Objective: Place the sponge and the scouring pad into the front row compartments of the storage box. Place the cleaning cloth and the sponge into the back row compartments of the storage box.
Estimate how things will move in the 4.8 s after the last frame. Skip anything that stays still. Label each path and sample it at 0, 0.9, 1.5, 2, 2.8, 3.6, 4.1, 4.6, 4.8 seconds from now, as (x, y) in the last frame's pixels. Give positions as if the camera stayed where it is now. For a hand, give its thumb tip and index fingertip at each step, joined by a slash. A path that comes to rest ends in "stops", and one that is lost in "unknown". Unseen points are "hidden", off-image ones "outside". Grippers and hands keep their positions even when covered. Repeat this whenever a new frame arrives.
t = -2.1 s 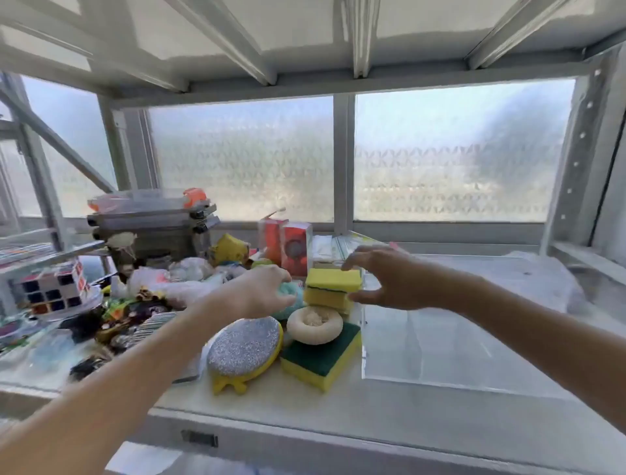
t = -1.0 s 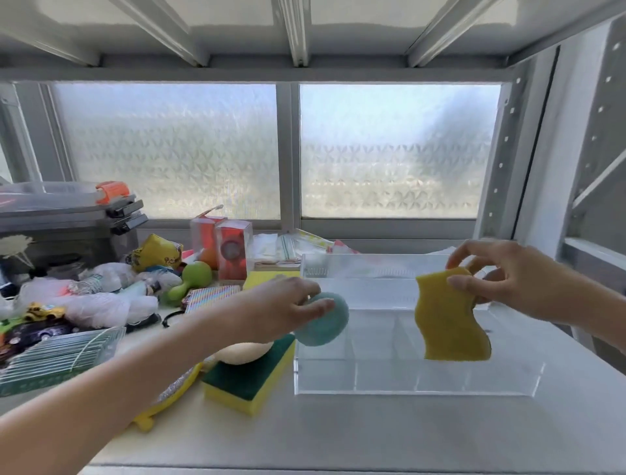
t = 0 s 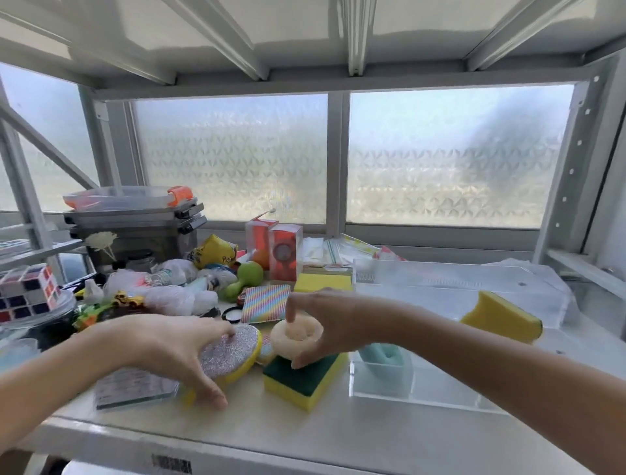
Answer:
oval yellow and silver scouring pad: (227, 355) (443, 328) (435, 338) stops
beige round mesh scourer: (296, 336) (593, 339) (572, 365) stops
rainbow striped cleaning cloth: (266, 303) (266, 303) (266, 303) (275, 301) (422, 230) (435, 269) (435, 269) hidden hidden
pastel striped cleaning cloth: hidden (276, 331) (276, 331) (276, 331) (276, 331) (287, 286) (292, 263) (408, 262) (402, 260)
yellow rectangular sponge: (323, 284) (323, 284) (323, 284) (322, 286) (510, 258) (500, 299) stops
green-topped yellow rectangular sponge: (304, 374) (304, 374) (304, 374) (304, 374) (304, 374) (334, 308) (359, 252) (493, 269) (510, 276)
left hand: (233, 405)/(245, 328) (445, 305)/(426, 273) (322, 260)/(318, 246) (278, 323)/(277, 299) (394, 218)/(381, 209) unknown
right hand: (294, 364)/(290, 321) (563, 317)/(577, 300) (456, 233)/(460, 235) (329, 307)/(324, 268) (513, 278)/(482, 251) unknown

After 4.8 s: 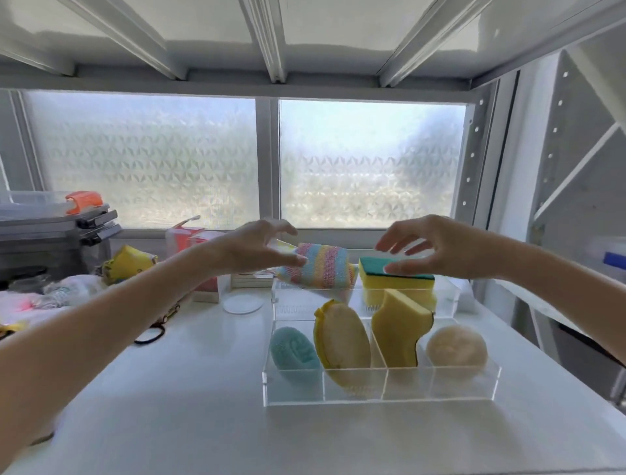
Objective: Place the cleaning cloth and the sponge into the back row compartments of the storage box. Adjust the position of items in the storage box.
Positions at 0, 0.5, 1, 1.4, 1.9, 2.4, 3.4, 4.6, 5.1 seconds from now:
oval yellow and silver scouring pad: (342, 343) (343, 332) (345, 327) (344, 345) stops
left hand: (305, 260)/(300, 237) (355, 321)/(334, 316) (351, 308)/(347, 302) (351, 326)/(334, 302) (298, 348)/(291, 324) (297, 338)/(302, 321) (297, 335)/(304, 323) (303, 237)/(287, 245) (329, 258)/(309, 245)
right hand: (383, 272)/(374, 252) (393, 327)/(387, 284) (394, 318)/(387, 288) (399, 315)/(393, 293) (463, 315)/(456, 301) (452, 344)/(441, 337) (442, 335)/(432, 332) (433, 265)/(437, 261) (390, 270)/(388, 263)

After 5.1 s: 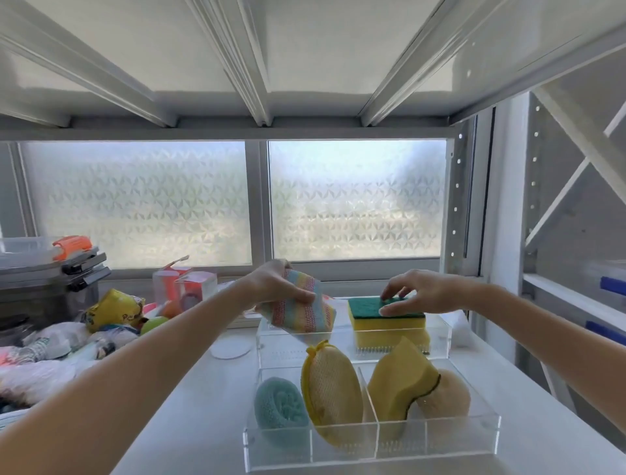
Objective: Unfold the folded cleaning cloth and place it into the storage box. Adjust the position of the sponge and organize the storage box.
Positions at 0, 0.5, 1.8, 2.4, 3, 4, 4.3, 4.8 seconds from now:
pastel striped cleaning cloth: (298, 306) (297, 303) (328, 290) (300, 282) (311, 322) (334, 338) stops
green-topped yellow rectangular sponge: (386, 312) (385, 313) (387, 313) (387, 313) (387, 313) (397, 312) (398, 311) (402, 315)
left hand: (316, 298)/(297, 284) (290, 288)/(296, 283) (289, 287)/(295, 283) (286, 272)/(285, 270) (300, 314)/(291, 308) (387, 306)/(371, 314) stops
right hand: (379, 309)/(378, 300) (376, 321)/(367, 301) (345, 287)/(347, 280) (314, 282)/(322, 269) (323, 313)/(326, 306) (417, 318)/(403, 301) (417, 315)/(408, 301) (424, 320)/(418, 310)

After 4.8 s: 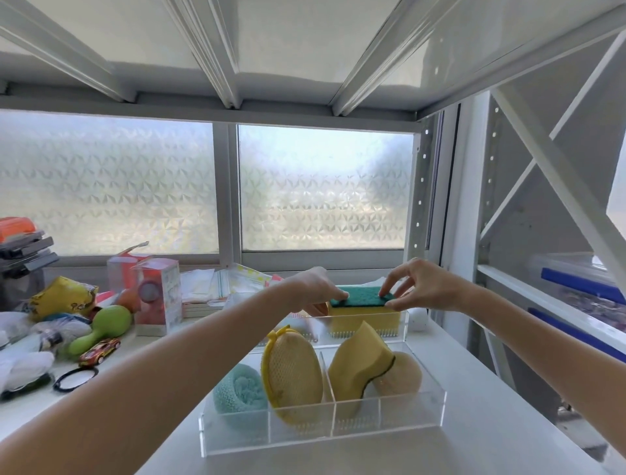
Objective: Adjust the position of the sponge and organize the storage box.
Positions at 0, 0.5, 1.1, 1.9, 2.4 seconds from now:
pastel striped cleaning cloth: (298, 324) (298, 324) (263, 328) (272, 317) (263, 324)
left hand: (347, 293)/(332, 297) (319, 307)/(315, 318) (315, 309)/(308, 319) (255, 312)/(262, 313) (212, 418)/(218, 387)
right hand: (384, 305)/(379, 297) (350, 286)/(345, 274) (338, 299)/(333, 294) (387, 304)/(370, 295) (438, 386)/(429, 375)

